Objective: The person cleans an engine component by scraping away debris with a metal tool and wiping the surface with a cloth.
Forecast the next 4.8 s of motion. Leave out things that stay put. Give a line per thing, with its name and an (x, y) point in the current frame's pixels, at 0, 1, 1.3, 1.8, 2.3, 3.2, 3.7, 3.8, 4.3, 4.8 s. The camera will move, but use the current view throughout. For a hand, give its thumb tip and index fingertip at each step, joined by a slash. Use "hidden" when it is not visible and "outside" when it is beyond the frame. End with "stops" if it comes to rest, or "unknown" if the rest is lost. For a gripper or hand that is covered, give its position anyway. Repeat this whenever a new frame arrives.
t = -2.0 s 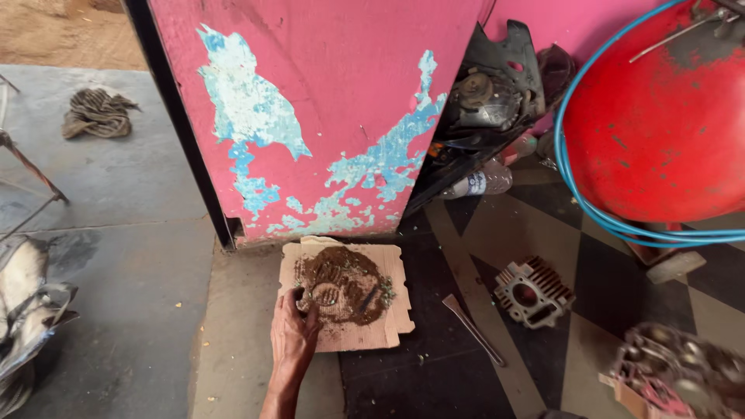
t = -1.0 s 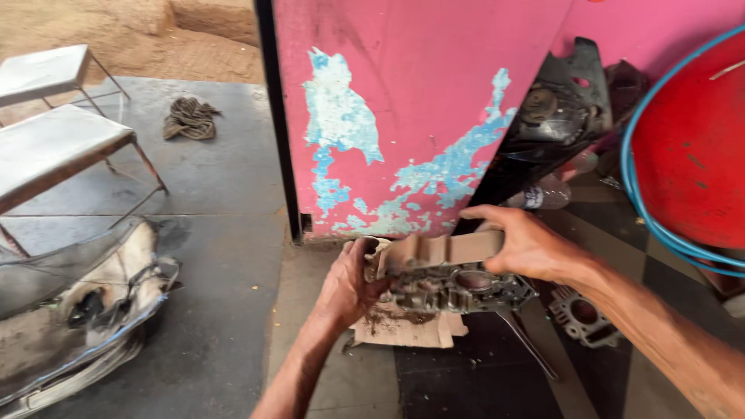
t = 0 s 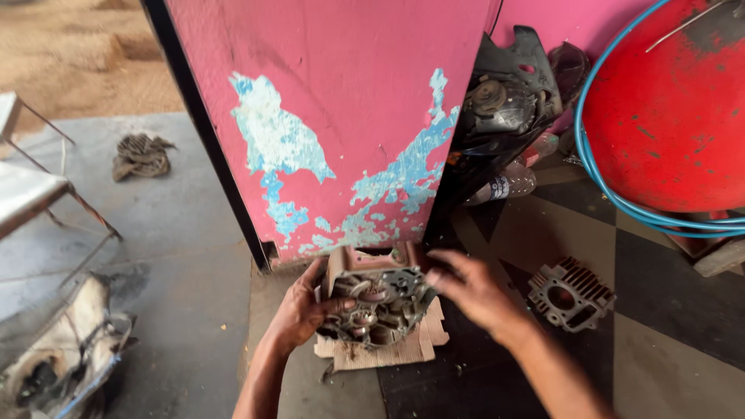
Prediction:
metal engine crankcase half: (375, 297) (381, 299) (377, 298) (387, 290) (367, 289) (340, 294) (341, 267) (342, 273) (337, 277) (351, 300)
flat metal scraper: (504, 342) (500, 335) (504, 348) (495, 342) (450, 282) (464, 368) (469, 372) (468, 373) (462, 376) (430, 315)
left hand: (357, 303)/(340, 253) (374, 285)/(355, 264) (374, 284)/(353, 256) (390, 283)/(354, 273) (357, 265)/(332, 263) (382, 316)/(383, 293) (349, 276)/(333, 262) (346, 283)/(339, 256) (345, 287)/(340, 262) (349, 301)/(338, 271)
right hand: (430, 277)/(433, 252) (502, 344)/(511, 333) (494, 340)/(502, 338) (492, 337)/(483, 304) (431, 270)/(428, 257) (450, 358)/(452, 348) (450, 358)/(458, 366) (447, 359)/(459, 370) (441, 361)/(450, 373) (398, 333)/(400, 293)

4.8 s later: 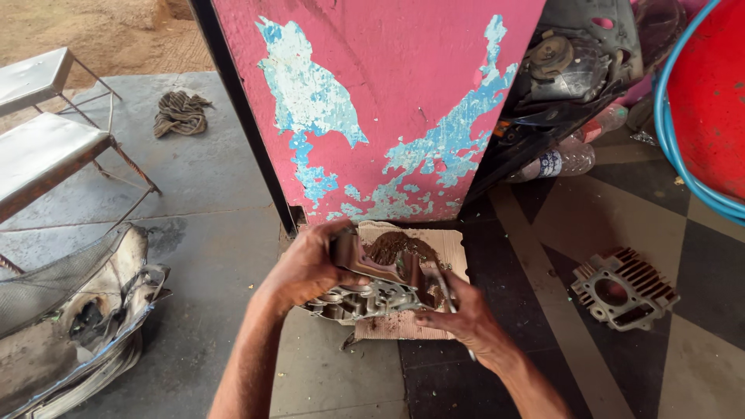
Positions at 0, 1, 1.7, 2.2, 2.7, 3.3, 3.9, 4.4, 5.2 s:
metal engine crankcase half: (367, 283) (364, 282) (349, 281) (350, 279) (355, 247) (354, 231) (385, 263) (389, 260) (371, 241)
flat metal scraper: (452, 305) (430, 333) (412, 339) (420, 334) (421, 286) (494, 285) (491, 252) (443, 254) (426, 281)
cardboard sheet with debris: (407, 274) (407, 274) (407, 274) (407, 274) (407, 274) (417, 290) (378, 316) stops
left hand: (364, 285)/(353, 252) (398, 262)/(416, 230) (350, 300)/(322, 287) (364, 306)/(349, 285) (379, 260)/(368, 232) (335, 233)/(330, 197) (358, 248)/(364, 204) (383, 235)/(361, 209) (416, 284)/(376, 238)
right hand: (416, 322)/(421, 278) (390, 317)/(406, 299) (384, 308)/(406, 318) (388, 314)/(413, 320) (395, 264)/(398, 265) (473, 293)/(497, 289) (457, 266)/(466, 231) (401, 271)/(412, 256) (389, 230)/(407, 251)

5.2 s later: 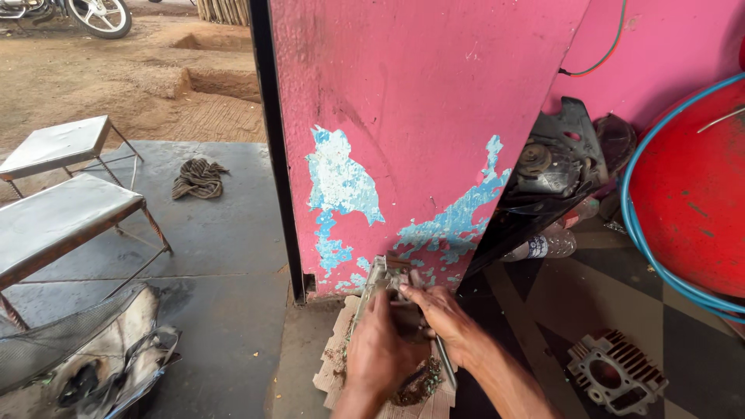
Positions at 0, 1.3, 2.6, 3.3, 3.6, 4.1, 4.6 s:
metal engine crankcase half: (390, 297) (372, 300) (384, 293) (381, 298) (378, 299) (382, 301) (385, 300)
flat metal scraper: (436, 335) (422, 328) (424, 308) (419, 309) (424, 333) (417, 309) (421, 304)
left hand: (431, 337)/(396, 294) (405, 331)/(373, 314) (416, 324)/(387, 304) (412, 333)/(382, 318) (414, 333)/(376, 299) (414, 335)/(387, 312) (404, 336)/(386, 311)
right hand: (404, 288)/(419, 307) (436, 345)/(422, 315) (428, 320)/(420, 293) (429, 324)/(419, 298) (433, 347)/(420, 316) (424, 325)/(419, 299) (424, 313)/(417, 293)

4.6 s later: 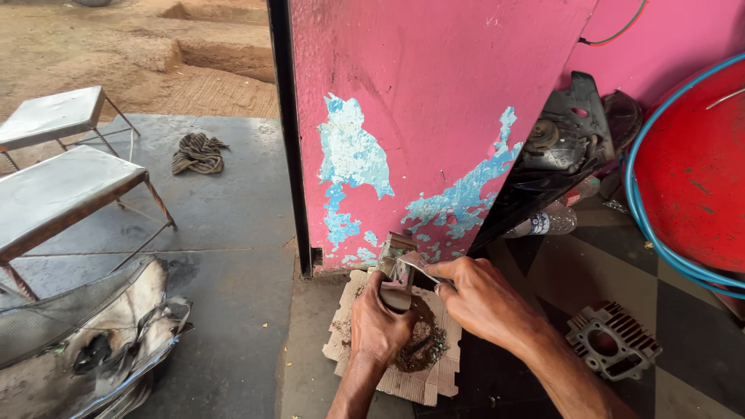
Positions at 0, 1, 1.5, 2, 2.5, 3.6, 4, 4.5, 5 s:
metal engine crankcase half: (395, 275) (391, 283) (395, 288) (391, 288) (397, 294) (400, 286) (400, 292) stops
flat metal scraper: (432, 277) (439, 248) (431, 259) (455, 291) (469, 278) (470, 184) (437, 210) (429, 207) (446, 203)
left hand: (414, 309)/(396, 286) (387, 312)/(378, 278) (389, 268)/(366, 279) (349, 250)/(353, 272) (359, 251)/(360, 273) (366, 242)/(364, 259) stops
right hand: (436, 285)/(427, 267) (441, 265)/(441, 245) (430, 269)/(422, 261) (449, 287)/(440, 270) (463, 274)/(454, 261) (456, 203)/(453, 189) (432, 220)/(429, 213) (421, 221)/(422, 216) (436, 213)/(433, 206)

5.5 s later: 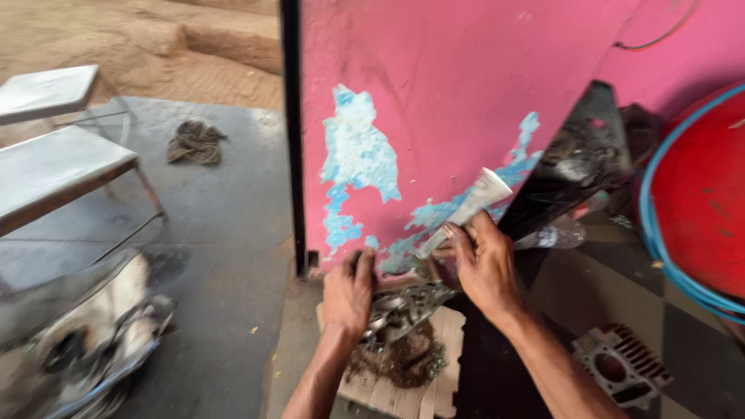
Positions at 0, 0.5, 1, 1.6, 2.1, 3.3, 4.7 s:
flat metal scraper: (460, 216) (461, 230) (446, 229) (467, 207) (472, 203) (454, 216) (478, 224)
right hand: (452, 230)/(453, 228) (451, 239)/(447, 233) (450, 238)/(450, 236) (445, 232)/(440, 226) (444, 235)/(440, 232) (437, 238)/(432, 234) (456, 244)/(457, 236)

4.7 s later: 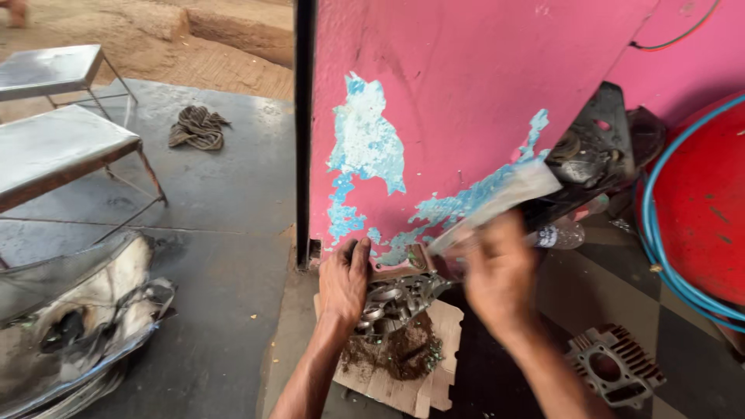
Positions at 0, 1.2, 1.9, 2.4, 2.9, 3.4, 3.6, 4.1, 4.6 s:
flat metal scraper: (491, 209) (462, 212) (454, 215) (461, 213) (470, 216) (466, 208) (458, 219) (469, 205) (509, 257)
right hand: (468, 228)/(469, 220) (448, 226)/(449, 224) (446, 231)/(443, 228) (445, 234)/(448, 234) (447, 240)/(446, 238) (442, 239)/(441, 235) (437, 239)/(439, 240) (443, 238)/(440, 233) (498, 270)/(496, 270)

